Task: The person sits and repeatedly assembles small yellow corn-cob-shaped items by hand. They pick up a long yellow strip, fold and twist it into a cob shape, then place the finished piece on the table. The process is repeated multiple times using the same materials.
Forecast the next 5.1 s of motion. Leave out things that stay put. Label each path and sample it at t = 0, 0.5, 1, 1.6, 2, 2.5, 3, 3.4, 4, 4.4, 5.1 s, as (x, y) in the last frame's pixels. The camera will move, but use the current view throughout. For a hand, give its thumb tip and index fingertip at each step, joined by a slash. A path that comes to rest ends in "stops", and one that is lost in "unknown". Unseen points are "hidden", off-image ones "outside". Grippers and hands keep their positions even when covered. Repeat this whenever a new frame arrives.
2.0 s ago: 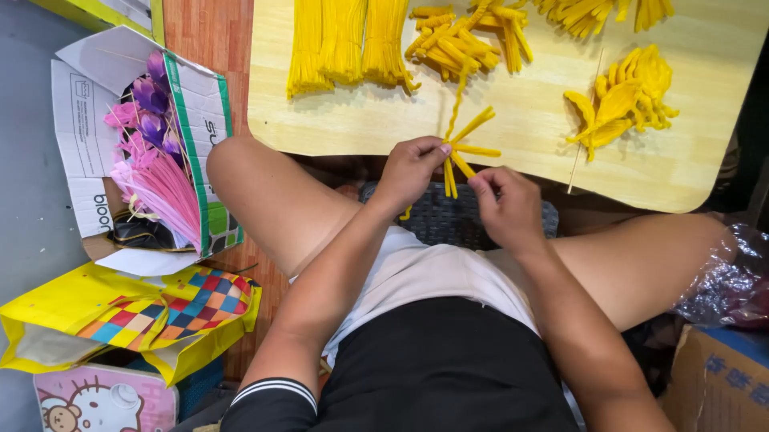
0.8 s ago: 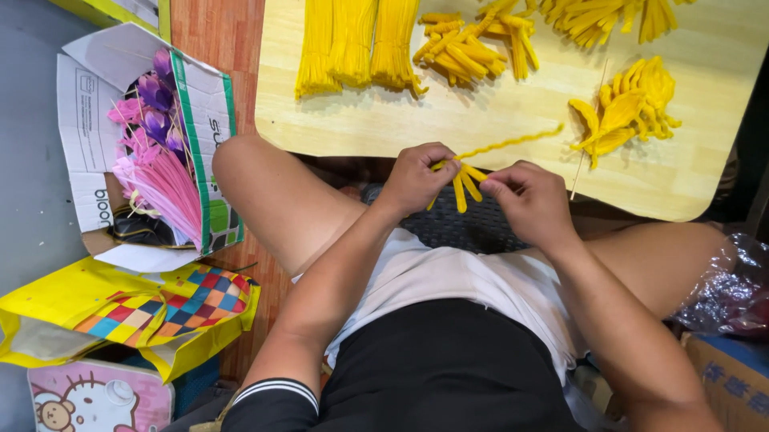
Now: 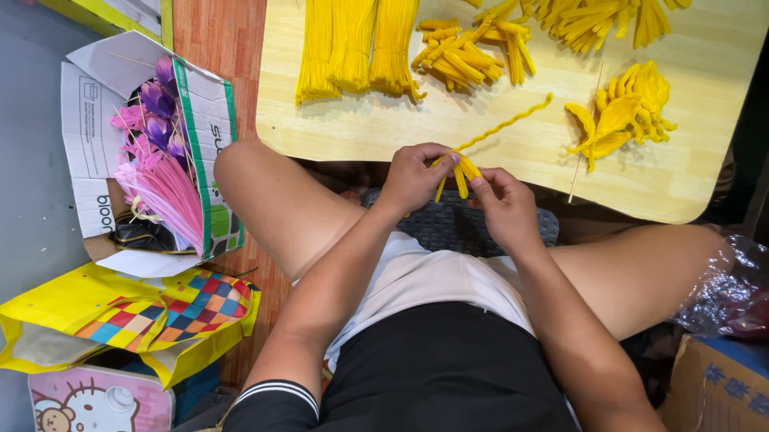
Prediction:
yellow pipe-cleaner piece: (461, 170) (456, 176) (453, 183) (456, 181) (450, 188) (469, 173) (472, 170) (471, 172) (471, 175) (465, 170) (462, 161)
left hand: (455, 156)/(460, 155) (448, 160)/(453, 161) (454, 184)/(452, 169) (456, 163)/(454, 165) (450, 167)/(449, 175) (458, 173)/(458, 166) (466, 175)/(463, 136) (468, 181)/(485, 167) (465, 178)/(480, 162) (462, 175)/(476, 156) (460, 175)/(470, 154)
right hand: (478, 178)/(470, 176) (461, 191)/(461, 186) (460, 195)/(455, 191) (455, 194)/(454, 187) (453, 203)/(454, 194) (468, 188)/(466, 181) (472, 187)/(465, 181) (475, 186)/(472, 181) (491, 175)/(487, 172) (478, 179)/(474, 171) (460, 180)/(452, 180)

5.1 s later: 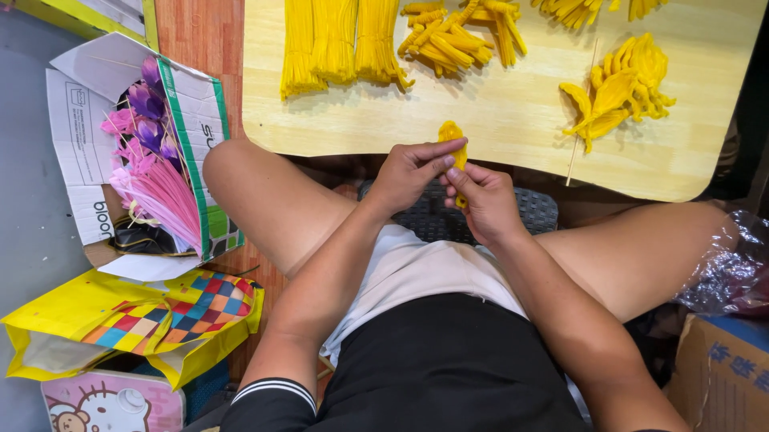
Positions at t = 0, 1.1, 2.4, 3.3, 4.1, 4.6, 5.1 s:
yellow pipe-cleaner piece: (453, 149) (446, 179) (466, 142) (447, 123) (438, 171) (447, 175) (445, 185)
left hand: (452, 163)/(461, 141) (436, 152)/(446, 151) (455, 171)/(486, 142) (427, 162)/(468, 116) (441, 177)/(449, 183) (456, 177)/(459, 192) (461, 174)/(458, 197)
right hand: (452, 168)/(444, 168) (451, 197)/(443, 202) (476, 162)/(468, 163) (468, 144)/(479, 119) (449, 178)/(452, 165) (464, 176)/(465, 163) (463, 176)/(459, 172)

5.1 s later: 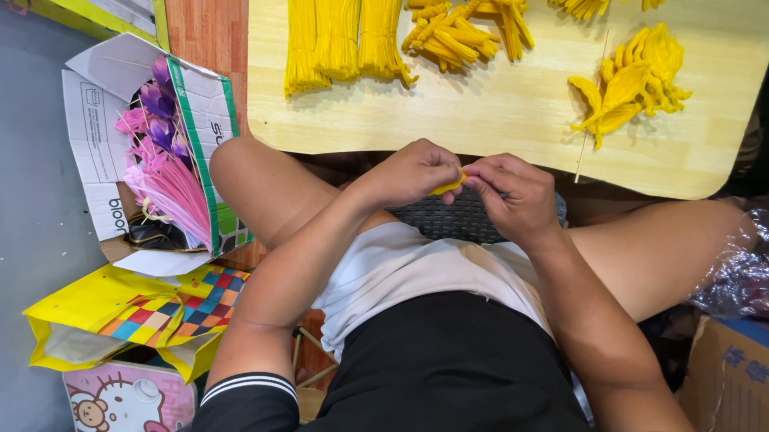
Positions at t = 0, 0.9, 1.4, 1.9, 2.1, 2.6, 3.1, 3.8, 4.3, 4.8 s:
yellow pipe-cleaner piece: (448, 184) (474, 178) (503, 207) (518, 186) (501, 181) (505, 163) (469, 205) (462, 207) (477, 217) (472, 174)
left hand: (465, 173)/(462, 196) (471, 184)/(465, 202) (498, 203)/(494, 217) (501, 196)/(510, 213) (500, 183)/(498, 190) (494, 170)/(496, 192) (474, 212)/(477, 220) (476, 217)/(478, 222) (480, 220)/(485, 239) (484, 197)/(475, 139)
right hand: (466, 174)/(463, 170) (499, 179)/(497, 175) (531, 216)/(538, 214) (511, 181)/(502, 200) (505, 207)/(501, 205) (508, 168)/(494, 174) (489, 203)/(485, 203) (485, 206)/(480, 221) (495, 217)/(487, 213) (487, 203)/(473, 217)

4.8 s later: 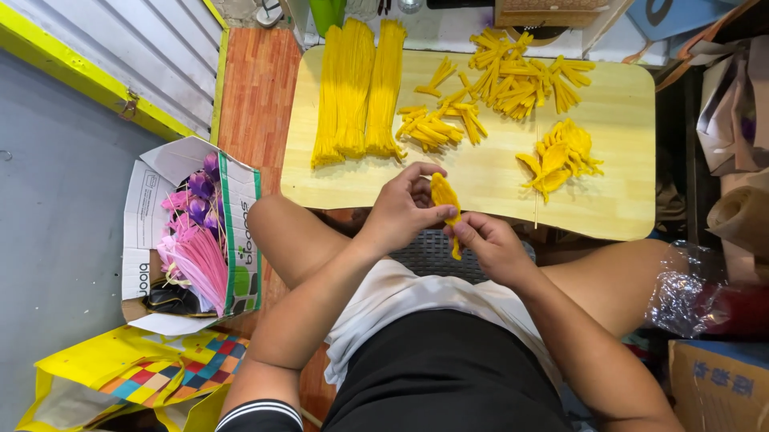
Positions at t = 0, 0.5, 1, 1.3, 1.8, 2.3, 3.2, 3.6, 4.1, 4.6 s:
yellow pipe-cleaner piece: (445, 199) (444, 208) (448, 203) (448, 208) (437, 219) (456, 211) (455, 207) (450, 212) (450, 221) (580, 139)
left hand: (454, 212)/(444, 175) (456, 206)/(456, 197) (449, 199)/(451, 189) (447, 214)/(448, 194) (445, 220)/(452, 207) (449, 211)/(458, 188) (460, 216)/(451, 191) (459, 217)/(453, 186) (449, 203)/(453, 190) (435, 200)/(438, 195)
right hand: (458, 221)/(449, 235) (452, 222)/(450, 244) (456, 219)/(448, 236) (460, 217)/(451, 232) (452, 228)/(451, 247) (468, 218)/(468, 245) (469, 218)/(463, 238) (463, 221)/(458, 242) (459, 232)/(454, 249) (581, 157)/(561, 171)

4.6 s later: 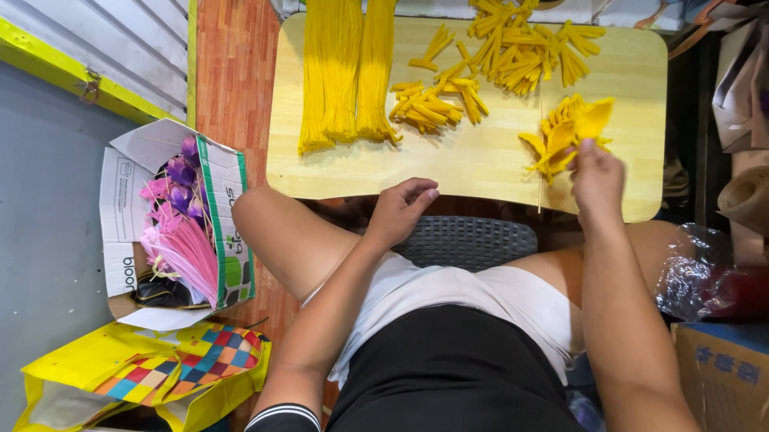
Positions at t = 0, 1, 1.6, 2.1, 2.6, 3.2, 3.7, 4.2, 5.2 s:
yellow pipe-cleaner piece: (592, 120) (563, 135) stops
yellow pipe-cleaner piece: hidden (429, 106) (436, 126) (432, 199) (404, 194) (439, 201) (453, 202) (474, 189) (437, 203)
left hand: (436, 190)/(438, 184) (417, 188)/(423, 189) (414, 174)/(406, 157) (426, 192)/(428, 187) (406, 176)/(408, 173) (438, 194)/(439, 179) (435, 197)/(439, 188) (403, 173)/(404, 174) (423, 183)/(428, 190)
right hand: (592, 139)/(568, 153) (431, 112)/(436, 103) (449, 130)/(450, 126) (438, 184)/(434, 169) (459, 184)/(466, 187) (454, 198)/(457, 183) (451, 191)/(450, 194) (481, 174)/(480, 181) (450, 209)/(454, 198)

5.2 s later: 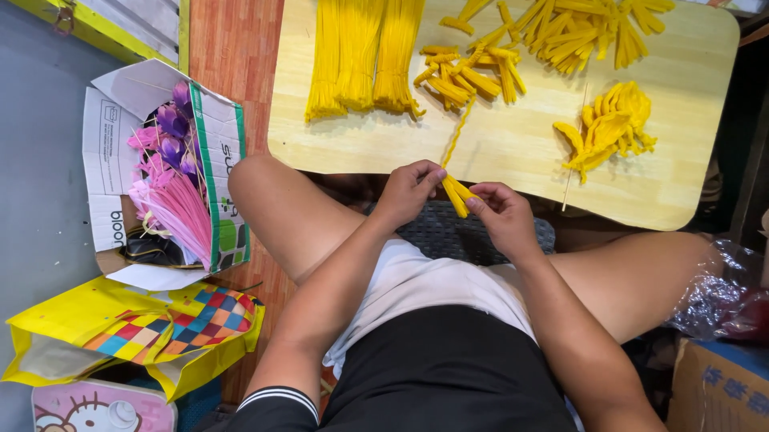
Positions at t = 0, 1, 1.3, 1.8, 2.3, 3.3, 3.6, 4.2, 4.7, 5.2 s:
yellow pipe-cleaner piece: (455, 192) (455, 190) (454, 193) (450, 196) (450, 195) (452, 191) (449, 194) (452, 189) (453, 183) (447, 177)
left hand: (443, 169)/(447, 176) (457, 187)/(458, 181) (451, 185)/(452, 183) (451, 185)/(454, 188) (450, 186)/(454, 187) (455, 194)/(458, 184) (451, 177)/(457, 181) (446, 173)/(450, 175) (447, 174)/(451, 179) (439, 171)/(444, 172)
right hand: (469, 199)/(474, 187) (462, 199)/(463, 192) (472, 191)/(469, 193) (464, 194)/(461, 191) (460, 199)/(463, 190) (479, 184)/(476, 190) (477, 192)/(475, 191) (480, 185)/(480, 183) (481, 176)/(475, 184) (447, 206)/(450, 199)

